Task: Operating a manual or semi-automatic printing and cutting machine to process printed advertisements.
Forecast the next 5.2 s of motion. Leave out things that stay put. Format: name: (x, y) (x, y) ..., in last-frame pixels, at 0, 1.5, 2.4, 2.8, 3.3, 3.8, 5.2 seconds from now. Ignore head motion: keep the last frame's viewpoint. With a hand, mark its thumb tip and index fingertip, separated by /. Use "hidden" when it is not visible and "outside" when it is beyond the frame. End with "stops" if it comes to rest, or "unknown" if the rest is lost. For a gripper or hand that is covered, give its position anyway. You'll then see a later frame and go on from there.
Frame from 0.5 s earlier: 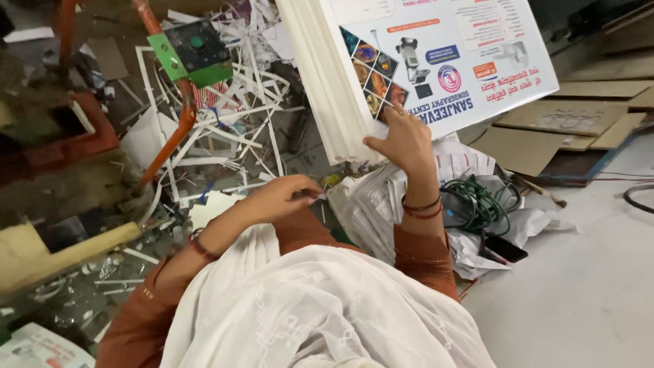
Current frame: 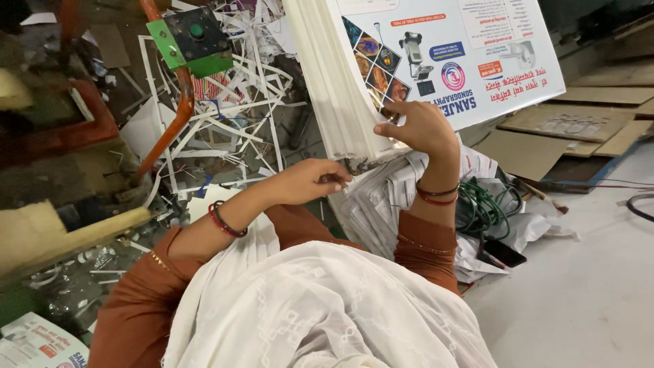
printed advertisement sheet: (445, 51) (498, 15) outside outside outside (15, 111) (15, 111)
left hand: (338, 188)/(348, 181) outside (47, 145)/(46, 119) (12, 232)/outside (8, 250)/outside outside (249, 207)/(253, 196)
right hand: (377, 132)/(388, 110) (330, 163)/(346, 134) (409, 172)/(420, 151) (257, 121)/(258, 95) (247, 136)/(250, 121) (287, 90)/(295, 77) (270, 195)/(271, 190)

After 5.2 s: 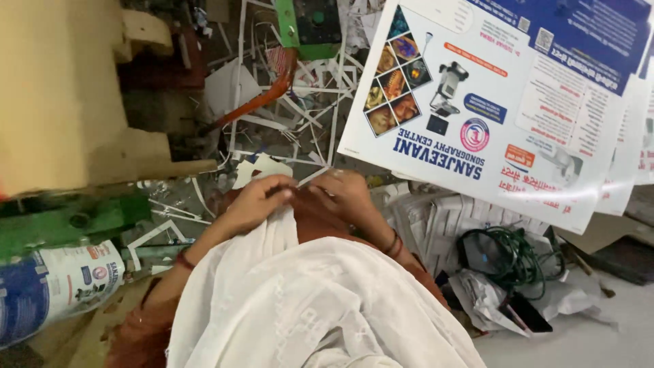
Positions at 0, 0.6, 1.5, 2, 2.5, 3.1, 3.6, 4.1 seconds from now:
printed advertisement sheet: (506, 82) (505, 64) (501, 89) (511, 88) (449, 67) outside outside (178, 11)
left hand: (289, 194)/(296, 184) (402, 189)/(401, 158) (385, 193)/(383, 155) (463, 147)/(477, 106) (241, 153)/(246, 132) (66, 86)/(66, 84) (86, 147)/(77, 149) (98, 175)/(87, 181)
right hand: (313, 189)/(315, 184) (391, 154)/(416, 139) (388, 156)/(404, 143) (541, 228)/(545, 207) (547, 295)/(526, 255) (396, 189)/(419, 170) (306, 125)/(315, 100) (356, 121)/(366, 110)

